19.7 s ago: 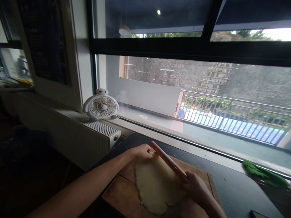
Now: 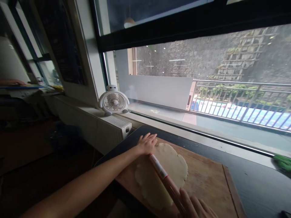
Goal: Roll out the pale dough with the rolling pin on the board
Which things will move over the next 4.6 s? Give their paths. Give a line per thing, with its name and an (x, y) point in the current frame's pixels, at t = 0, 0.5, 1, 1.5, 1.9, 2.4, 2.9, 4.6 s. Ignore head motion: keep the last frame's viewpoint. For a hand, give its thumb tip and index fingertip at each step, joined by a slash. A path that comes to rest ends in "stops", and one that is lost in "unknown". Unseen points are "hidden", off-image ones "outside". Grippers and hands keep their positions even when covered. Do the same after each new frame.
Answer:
wooden rolling pin with red label: (165, 179) (175, 173) (163, 178) (185, 154) (179, 146) (184, 138) (175, 142) (170, 181)
pale dough sheet: (161, 174) (161, 174) (161, 174) (161, 174) (159, 173) (162, 173) (160, 175) (175, 181)
left hand: (157, 141)/(157, 136) (173, 135)/(170, 131) (158, 139)/(156, 133) (149, 134)/(151, 134) (148, 147)/(145, 150) (150, 155)/(150, 150) (150, 160)/(144, 146) (158, 153)/(162, 145)

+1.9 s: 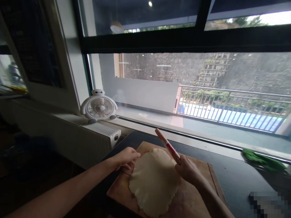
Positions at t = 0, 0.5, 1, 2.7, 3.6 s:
wooden rolling pin with red label: (172, 150) (176, 142) (168, 147) (166, 186) (173, 176)
pale dough sheet: (155, 180) (157, 179) (155, 182) (170, 185) (170, 185)
left hand: (143, 155)/(140, 158) (145, 163)/(144, 158) (145, 168)/(138, 154) (153, 160)/(156, 151) (166, 143)/(165, 142)
right hand: (179, 165)/(176, 159) (183, 161)/(180, 155) (177, 164)/(175, 158) (189, 210)/(182, 194) (193, 197)/(189, 185)

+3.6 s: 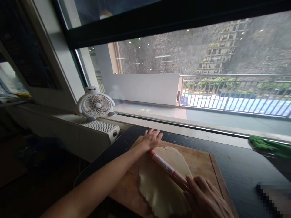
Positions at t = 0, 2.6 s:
wooden rolling pin with red label: (169, 170) (167, 183)
left hand: (163, 136)/(162, 135) (150, 148)/(148, 139)
right hand: (189, 192)/(186, 180) (192, 213)/(185, 194)

